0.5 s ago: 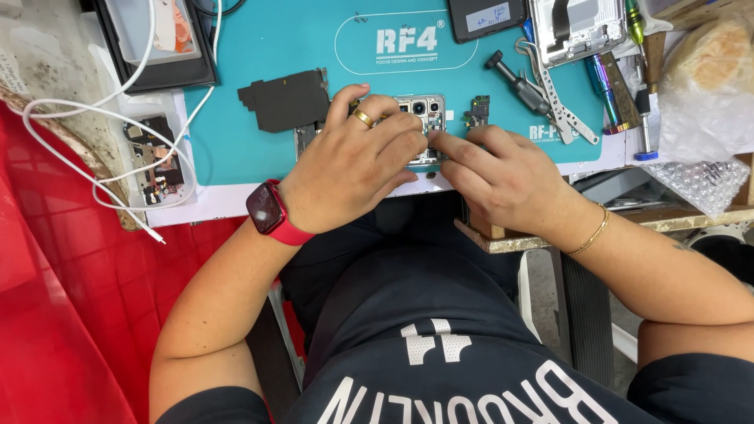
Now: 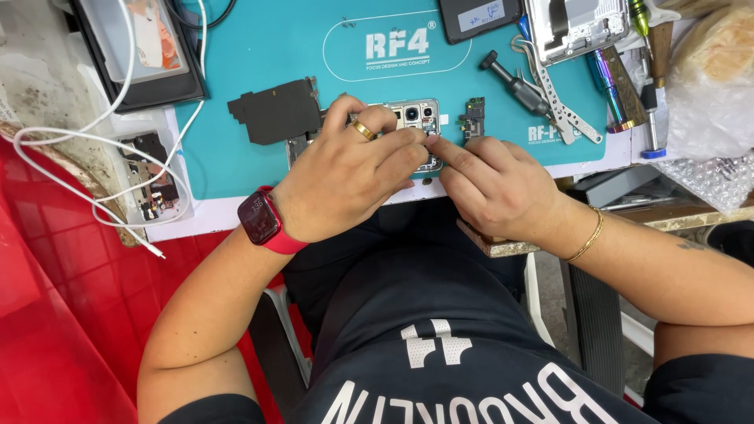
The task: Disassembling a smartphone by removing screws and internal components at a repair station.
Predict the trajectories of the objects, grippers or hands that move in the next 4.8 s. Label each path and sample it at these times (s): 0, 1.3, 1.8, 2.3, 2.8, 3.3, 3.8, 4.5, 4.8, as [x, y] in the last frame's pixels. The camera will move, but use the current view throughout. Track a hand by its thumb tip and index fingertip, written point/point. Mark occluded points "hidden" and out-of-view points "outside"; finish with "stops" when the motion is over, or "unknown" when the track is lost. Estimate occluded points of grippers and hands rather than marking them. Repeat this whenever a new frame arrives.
opened smartphone with exposed circuit board: [368, 141] [376, 145] [369, 143] [376, 151] [379, 152] [382, 155] stops
flat black wireless charging coil sheet: [278, 112] [278, 112] [267, 99] [242, 98] [250, 97] stops
left hand: [416, 155]/[417, 153] [409, 189]/[408, 130] [389, 187]/[389, 103] [392, 179]/[398, 125] [396, 177]/[402, 127] [399, 179]/[397, 130] stops
right hand: [460, 175]/[461, 183] [468, 168]/[465, 172] [455, 148]/[453, 122] [435, 152]/[434, 105] [441, 154]/[443, 118] [441, 159]/[437, 119] stops

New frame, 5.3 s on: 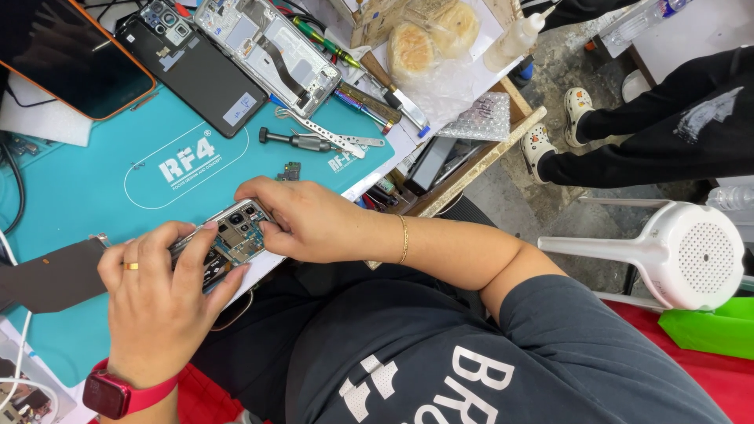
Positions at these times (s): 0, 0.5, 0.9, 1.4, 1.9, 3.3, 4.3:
opened smartphone with exposed circuit board: [207, 250] [207, 249] [209, 250] [205, 249] [195, 259] [163, 269] [193, 267]
flat black wireless charging coil sheet: [55, 276] [55, 274] [57, 276] [67, 268] [52, 283] [26, 280] [26, 280]
left hand: [243, 258]/[206, 229] [243, 258]/[206, 227] [243, 258]/[207, 229] [243, 259]/[208, 224] [232, 260]/[198, 235] [138, 295]/[119, 232] [240, 282]/[190, 232]
right hand: [267, 228]/[240, 201] [265, 228]/[238, 197] [265, 228]/[238, 201] [265, 223]/[237, 193] [251, 232]/[221, 186] [241, 202]/[223, 170] [251, 215]/[229, 188]

